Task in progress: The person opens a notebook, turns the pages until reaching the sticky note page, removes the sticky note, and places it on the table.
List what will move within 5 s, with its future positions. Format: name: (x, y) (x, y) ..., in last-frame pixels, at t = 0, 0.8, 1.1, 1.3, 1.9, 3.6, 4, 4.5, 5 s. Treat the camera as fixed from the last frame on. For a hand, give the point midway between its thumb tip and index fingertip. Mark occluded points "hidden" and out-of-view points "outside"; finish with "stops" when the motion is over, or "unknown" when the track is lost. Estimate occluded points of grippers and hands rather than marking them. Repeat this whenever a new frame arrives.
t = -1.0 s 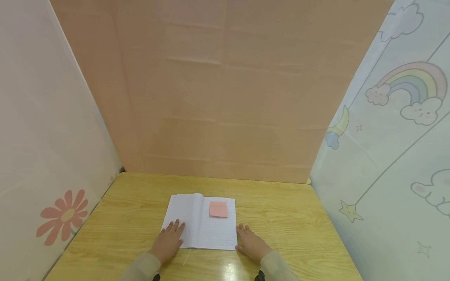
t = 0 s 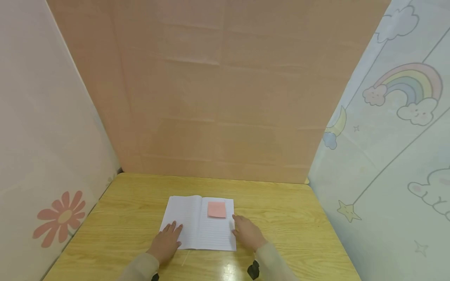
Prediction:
pink sticky note: (217, 210) (214, 208) (214, 208) (215, 208) (215, 205) (226, 198) (232, 195) (241, 195) (250, 199)
right hand: (235, 227) (216, 214) (215, 217) (214, 215) (214, 213) (234, 198) (241, 195) (250, 195) (256, 200)

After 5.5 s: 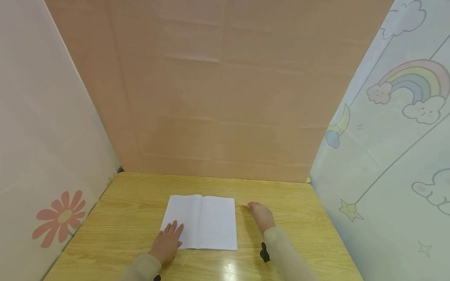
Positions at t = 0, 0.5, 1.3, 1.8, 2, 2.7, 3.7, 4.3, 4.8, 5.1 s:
right hand: (253, 211) (250, 219) (248, 223) (248, 223) (248, 222) (244, 218) (230, 236) (231, 239) stops

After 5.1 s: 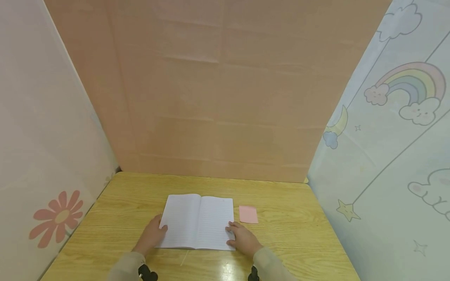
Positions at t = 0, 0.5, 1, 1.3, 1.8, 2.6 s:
lined notebook with light blue cover: (198, 222) (198, 223) (199, 221) (200, 220) (214, 221) hidden
left hand: (164, 223) (167, 224) (167, 215) (176, 212) (208, 218) unknown

